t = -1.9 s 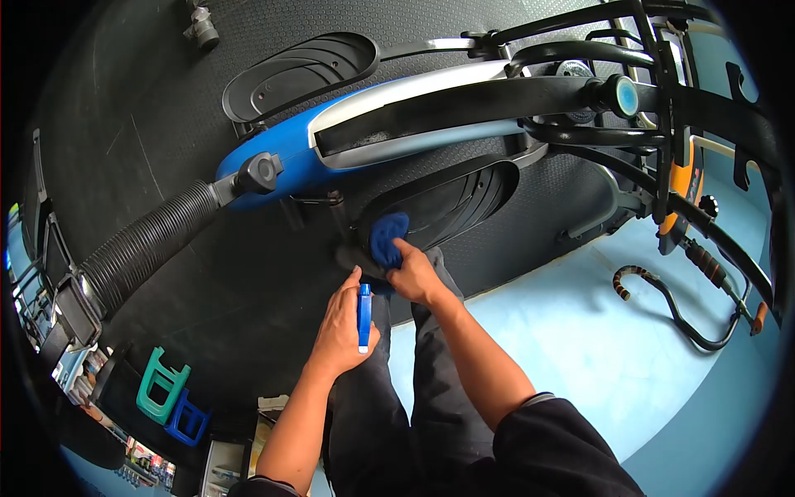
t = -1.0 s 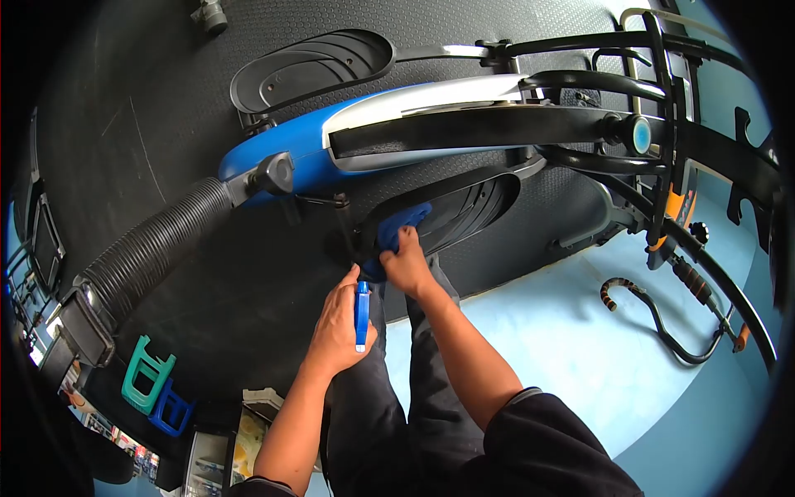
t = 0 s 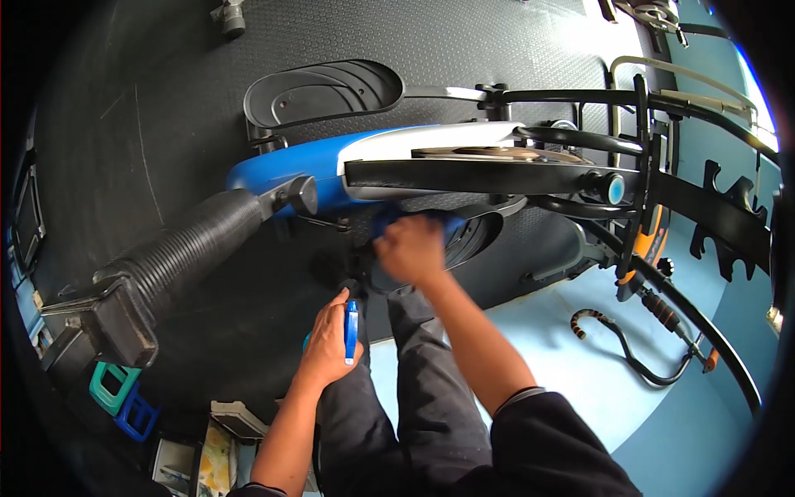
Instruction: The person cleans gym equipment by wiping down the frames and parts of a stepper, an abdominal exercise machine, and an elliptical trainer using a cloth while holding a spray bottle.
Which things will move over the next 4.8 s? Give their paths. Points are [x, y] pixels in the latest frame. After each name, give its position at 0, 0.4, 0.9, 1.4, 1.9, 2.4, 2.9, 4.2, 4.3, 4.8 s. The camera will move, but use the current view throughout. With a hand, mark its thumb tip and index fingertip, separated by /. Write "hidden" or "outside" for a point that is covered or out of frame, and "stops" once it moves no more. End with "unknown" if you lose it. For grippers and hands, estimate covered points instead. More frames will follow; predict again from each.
teal spray bottle with blue trigger: [347, 334] [354, 341] [358, 335] [390, 326] [372, 335] [221, 448] hidden hidden hidden hidden
blue and grey cleaning cloth: [416, 225] [384, 247] [416, 251] [514, 244] [373, 310] [313, 392] hidden hidden hidden hidden
left hand: [351, 341]/[347, 297] [356, 343]/[353, 302] [361, 342]/[356, 301] [393, 329]/[391, 290] [376, 333]/[366, 294] [229, 447]/[226, 416] unknown
right hand: [384, 242]/[395, 241] [356, 302]/[359, 284] [413, 286]/[422, 272] [509, 217]/[503, 219] [391, 295]/[376, 291] [299, 434]/[313, 398] unknown

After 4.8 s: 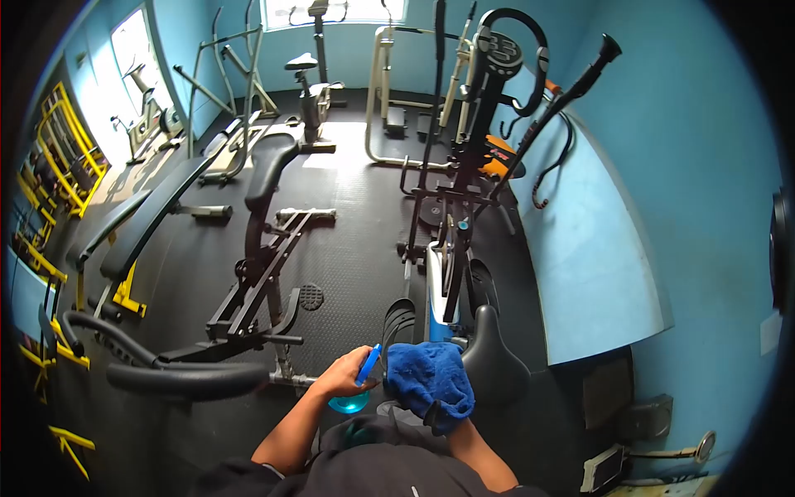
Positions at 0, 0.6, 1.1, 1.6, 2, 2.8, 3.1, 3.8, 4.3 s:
teal spray bottle with blue trigger: [356, 385] [397, 344] [386, 346] [384, 341] [385, 334] [378, 319] stops
blue and grey cleaning cloth: [430, 381] [475, 286] [412, 329] [415, 343] [414, 330] [402, 312] [395, 341] [398, 320] [393, 331]
left hand: [377, 383]/[376, 356] [411, 339]/[408, 323] [394, 342]/[390, 332] [392, 342]/[391, 333] [392, 336]/[391, 326] [380, 321]/[376, 310] stops
right hand: [401, 383]/[399, 363] [451, 280]/[451, 273] [413, 324]/[410, 325] [416, 343]/[417, 340] [412, 331]/[414, 329] [389, 313]/[401, 313] [390, 345]/[400, 337] [391, 325]/[405, 318] [384, 338]/[388, 327]

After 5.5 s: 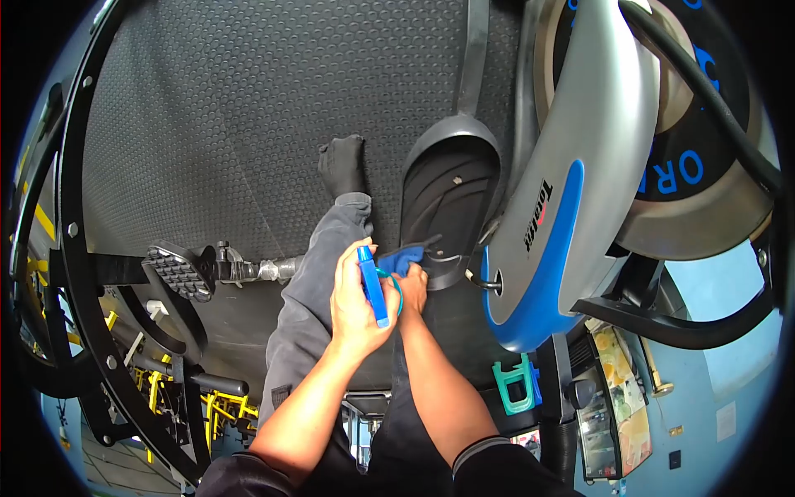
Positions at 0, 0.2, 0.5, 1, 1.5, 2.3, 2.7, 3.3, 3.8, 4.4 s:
teal spray bottle with blue trigger: [375, 287] [377, 288] [380, 287] [364, 282] [359, 280] [358, 278] [358, 278] [373, 286] [366, 294] [346, 272]
blue and grey cleaning cloth: [404, 260] [418, 293] [427, 295] [450, 115] [437, 133] [424, 142] [411, 140] [474, 217] [394, 246] [434, 101]
left hand: [383, 281]/[366, 241] [386, 281]/[367, 241] [386, 281]/[371, 241] [372, 275]/[342, 235] [367, 275]/[340, 236] [371, 273]/[341, 235] [370, 271]/[340, 231] [377, 279]/[356, 241] [372, 284]/[347, 252] [352, 266]/[324, 228]
right hand: [394, 275]/[409, 267] [424, 299]/[429, 284] [406, 306]/[421, 284] [449, 150]/[451, 105] [437, 158]/[431, 131] [418, 152]/[418, 141] [411, 160]/[420, 139] [475, 241]/[491, 220] [402, 255]/[383, 253] [436, 116]/[445, 90]

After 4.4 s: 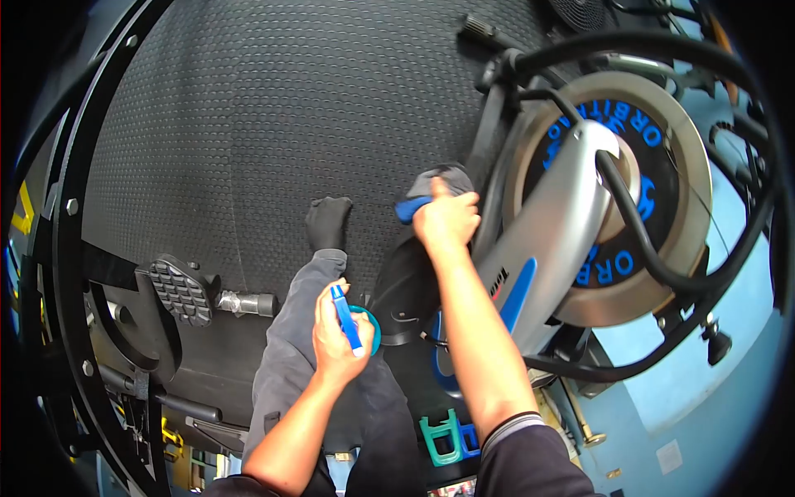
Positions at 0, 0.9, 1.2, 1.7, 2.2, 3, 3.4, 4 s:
teal spray bottle with blue trigger: [353, 323] [346, 292] [358, 312] [362, 341] [360, 353] [362, 353] [371, 353] [392, 373]
blue and grey cleaning cloth: [432, 193] [488, 118] [533, 140] [505, 250] [435, 326] [487, 235] [486, 272] [547, 247]
left hand: [357, 318]/[339, 285] [359, 294]/[338, 255] [363, 312]/[349, 273] [378, 343]/[361, 304] [373, 352]/[362, 320] [372, 356]/[361, 322] [380, 354]/[368, 321] [403, 380]/[407, 349]
right hand: [432, 206]/[442, 184] [477, 157]/[491, 118] [554, 154]/[555, 146] [519, 261]/[533, 240] [441, 325]/[452, 304] [455, 285]/[459, 259] [497, 294]/[506, 278] [521, 290]/[535, 264]

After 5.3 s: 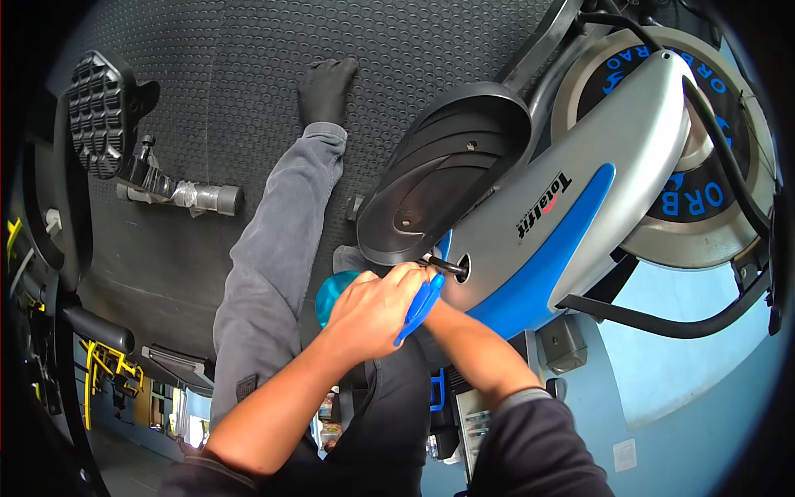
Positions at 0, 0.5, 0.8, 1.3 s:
teal spray bottle with blue trigger: [379, 304] [385, 289] [402, 285] [375, 338]
blue and grey cleaning cloth: [442, 246] [462, 239] [574, 163] [512, 417]
left hand: [403, 321]/[422, 281] [406, 307]/[421, 256] [421, 302]/[434, 254] [393, 337]/[408, 282]
right hand: [390, 303]/[392, 281] [459, 281]/[460, 259] [555, 218]/[565, 183] [521, 448]/[530, 411]

